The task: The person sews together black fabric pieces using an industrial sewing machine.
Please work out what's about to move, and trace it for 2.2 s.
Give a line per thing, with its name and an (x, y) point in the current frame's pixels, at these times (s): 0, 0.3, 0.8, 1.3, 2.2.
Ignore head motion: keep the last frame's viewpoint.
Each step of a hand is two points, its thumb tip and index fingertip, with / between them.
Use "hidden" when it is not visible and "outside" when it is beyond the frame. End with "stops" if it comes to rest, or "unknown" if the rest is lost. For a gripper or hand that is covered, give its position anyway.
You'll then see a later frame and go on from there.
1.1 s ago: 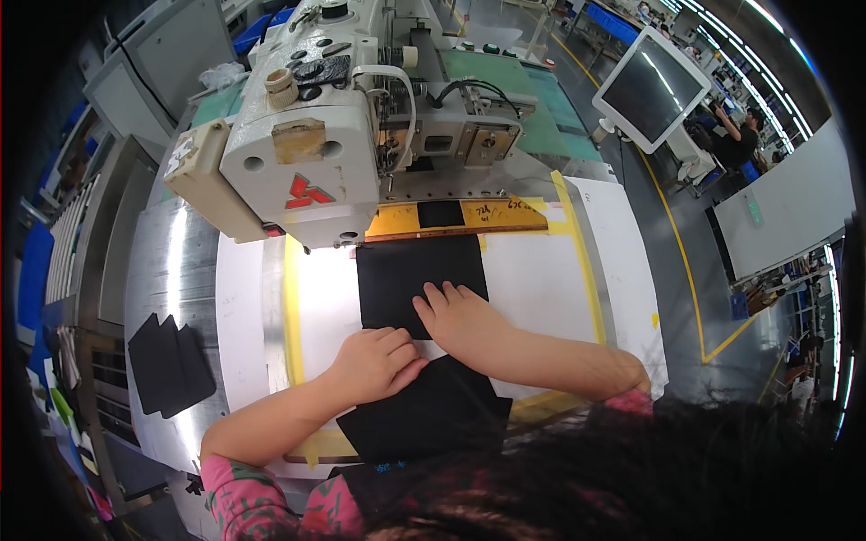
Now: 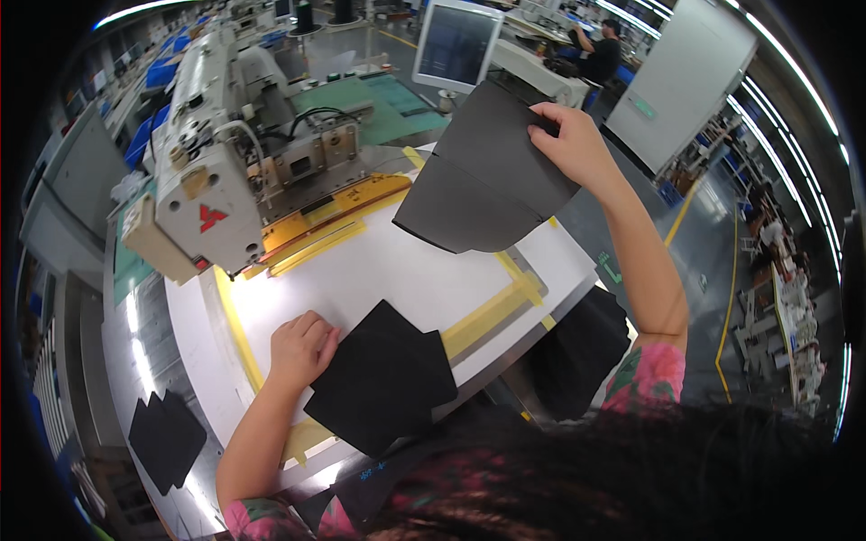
large sewn black fabric panel: (484, 173) (621, 192) (572, 344) hidden hidden
small black fabric piece: (164, 441) (164, 441) (164, 441) (164, 441) (208, 374)
left hand: (336, 332)/(327, 335) (326, 329)/(320, 333) (327, 327)/(322, 333) (269, 358)/(259, 363) (221, 340)/(229, 344)
right hand: (530, 129)/(523, 114) (663, 174)/(663, 163) (583, 349)/(579, 345) (419, 300)/(411, 301) (287, 349)/(247, 360)

